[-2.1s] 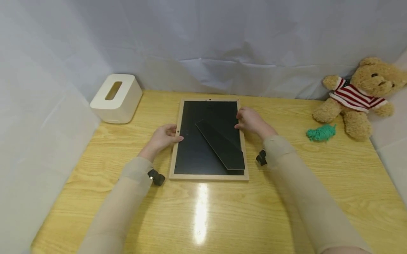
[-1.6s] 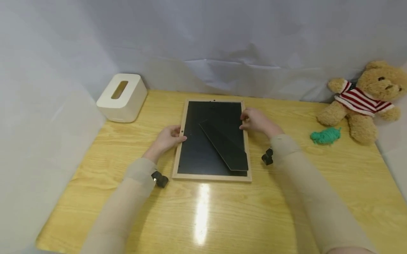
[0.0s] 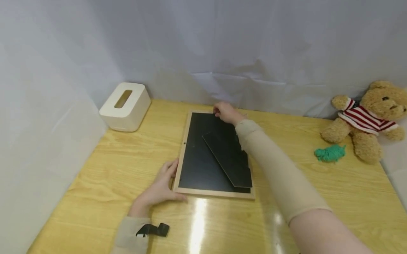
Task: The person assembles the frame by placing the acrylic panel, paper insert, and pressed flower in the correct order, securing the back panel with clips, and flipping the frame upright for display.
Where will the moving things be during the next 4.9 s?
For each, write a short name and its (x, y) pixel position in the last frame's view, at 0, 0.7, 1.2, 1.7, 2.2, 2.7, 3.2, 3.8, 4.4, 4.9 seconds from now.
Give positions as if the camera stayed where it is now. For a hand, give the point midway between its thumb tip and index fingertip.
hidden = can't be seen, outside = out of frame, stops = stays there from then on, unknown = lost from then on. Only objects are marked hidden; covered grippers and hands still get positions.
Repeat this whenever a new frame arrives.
wooden picture frame with pink pressed flower: (215, 152) (215, 152) (215, 152) (215, 152) (215, 152) (215, 152) (215, 152) (216, 151) (216, 147) (220, 126)
left hand: (179, 175) (180, 174) (180, 174) (179, 173) (178, 167) (175, 150) (178, 145) (180, 145) (176, 142) (174, 127)
right hand: (209, 114) (209, 114) (209, 115) (209, 114) (233, 117) (246, 142) (244, 145) (244, 145) (245, 142) (257, 125)

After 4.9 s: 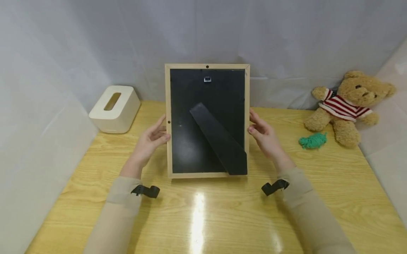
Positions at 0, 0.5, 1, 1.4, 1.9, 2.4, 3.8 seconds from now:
wooden picture frame with pink pressed flower: (207, 121) (210, 117) (209, 115) (211, 112) (215, 111) (215, 111) (226, 112)
left hand: (164, 125) (164, 128) (166, 128) (170, 136) (181, 147) (186, 148) (238, 149)
right hand: (243, 118) (248, 106) (246, 102) (242, 98) (235, 95) (233, 93) (263, 86)

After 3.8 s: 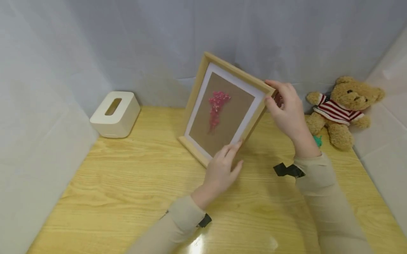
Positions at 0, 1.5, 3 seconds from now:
left hand: (236, 150) (174, 113) unknown

